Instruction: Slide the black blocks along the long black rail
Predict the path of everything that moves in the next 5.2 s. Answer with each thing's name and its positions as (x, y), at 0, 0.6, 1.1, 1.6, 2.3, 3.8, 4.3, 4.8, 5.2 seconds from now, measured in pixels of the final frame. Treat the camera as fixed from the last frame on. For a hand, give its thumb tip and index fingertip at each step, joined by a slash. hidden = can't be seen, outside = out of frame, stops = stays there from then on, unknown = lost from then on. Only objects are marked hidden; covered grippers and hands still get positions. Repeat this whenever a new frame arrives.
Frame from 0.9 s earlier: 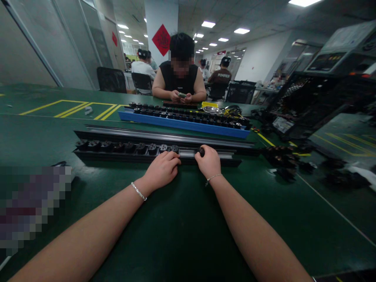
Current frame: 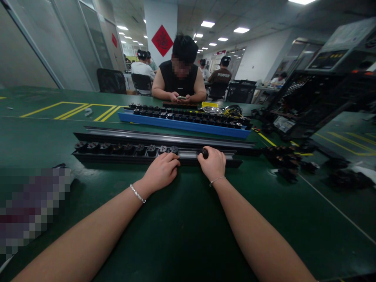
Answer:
small black plastic block: (205, 153) (208, 153) (210, 153) (212, 152) (217, 153) (224, 153) (225, 153) (230, 154) (232, 154)
right hand: (201, 154)/(202, 150) (205, 154)/(205, 150) (207, 154)/(207, 150) (209, 154)/(210, 150) (214, 154)/(214, 151) (220, 155)/(222, 152) (222, 155)/(223, 152) (226, 156)/(226, 152) (226, 155)/(227, 153)

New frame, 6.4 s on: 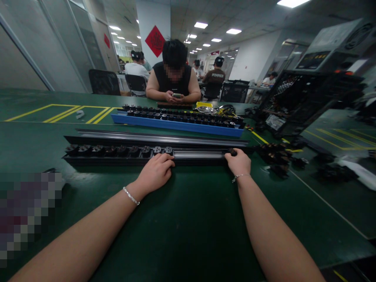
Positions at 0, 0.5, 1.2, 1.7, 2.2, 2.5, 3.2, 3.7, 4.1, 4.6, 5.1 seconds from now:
small black plastic block: (233, 153) (236, 153) (238, 153) (255, 157) (272, 163) hidden hidden hidden hidden hidden hidden
small black plastic block: (168, 150) (168, 150) (168, 150) (168, 150) (168, 150) (168, 150) (169, 152) (173, 152) (174, 152) (175, 152) (177, 152)
left hand: (169, 169)/(175, 167) (169, 169)/(175, 167) (169, 169)/(174, 167) (169, 169)/(174, 167) (169, 169)/(175, 168) (170, 169)/(175, 167) (164, 161)/(166, 151) (165, 163)/(169, 152) (165, 164)/(169, 154) (165, 164)/(169, 155) (167, 166)/(172, 155)
right hand: (228, 154)/(231, 151) (231, 154)/(233, 151) (232, 154)/(235, 151) (247, 159)/(249, 158) (263, 166)/(270, 163) (266, 162)/(270, 156) (213, 156)/(212, 154) (214, 156)/(211, 155) (214, 156)/(211, 156) (213, 156)/(211, 156) (207, 157)/(204, 153)

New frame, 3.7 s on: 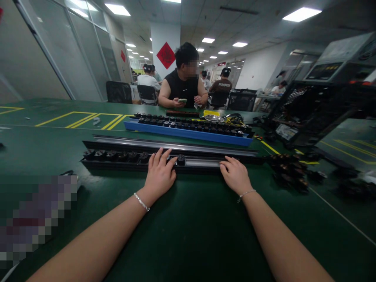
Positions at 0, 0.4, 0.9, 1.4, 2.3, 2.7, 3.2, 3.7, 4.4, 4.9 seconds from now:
small black plastic block: (181, 160) (182, 160) (183, 160) (185, 160) (190, 160) (192, 160) (193, 160) (199, 160) (204, 160) (207, 160)
left hand: (173, 170)/(178, 159) (173, 171)/(177, 162) (173, 172)/(177, 162) (175, 173)/(180, 162) (175, 175)/(182, 162) (174, 175)/(181, 163) (177, 175)/(184, 165) stops
right hand: (222, 165)/(219, 164) (222, 165)/(219, 165) (221, 165)/(219, 165) (215, 166)/(212, 162) (185, 160)/(187, 155) (188, 160)/(189, 155) (189, 160)/(190, 156) (196, 160)/(197, 156) (201, 161)/(201, 156) (204, 161)/(204, 156)

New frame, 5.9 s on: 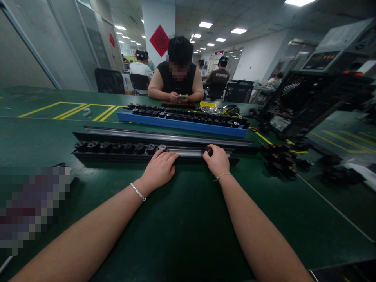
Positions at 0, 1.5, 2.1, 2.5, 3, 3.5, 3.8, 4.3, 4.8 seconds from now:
small black plastic block: (210, 151) (220, 151) (221, 151) (221, 151) (225, 151) (231, 151) (231, 151) (235, 151) (237, 151)
right hand: (207, 152)/(206, 148) (216, 152)/(216, 147) (217, 152)/(218, 148) (218, 153)/(218, 148) (222, 153)/(222, 148) (227, 153)/(227, 148) (225, 152)/(226, 149) (229, 152)/(231, 149) (231, 152)/(233, 149)

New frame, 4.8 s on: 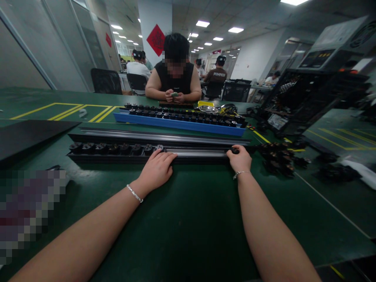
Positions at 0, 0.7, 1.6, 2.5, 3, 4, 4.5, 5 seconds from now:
small black plastic block: (159, 148) (159, 148) (159, 148) (159, 149) (164, 149) (173, 149) (175, 150) (177, 150)
left hand: (170, 166)/(178, 156) (170, 166)/(178, 156) (170, 166)/(178, 156) (162, 155)/(157, 143) (163, 156)/(162, 148) (170, 163)/(170, 154) (170, 165)/(172, 154) (171, 165)/(173, 154)

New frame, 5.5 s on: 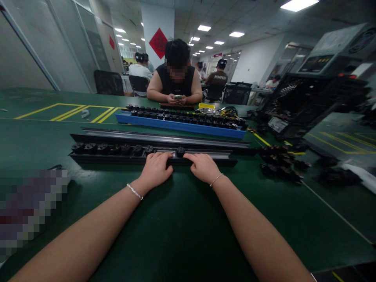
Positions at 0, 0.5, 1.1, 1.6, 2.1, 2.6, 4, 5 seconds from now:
small black plastic block: (180, 152) (183, 152) (189, 152) (193, 152) (197, 153) (199, 153) (209, 152) (217, 152)
right hand: (193, 164)/(184, 156) (198, 164)/(187, 156) (204, 164)/(192, 157) (208, 164)/(196, 157) (211, 165)/(200, 157) (213, 165)/(202, 157) (204, 153)/(207, 153) (212, 154)/(217, 153)

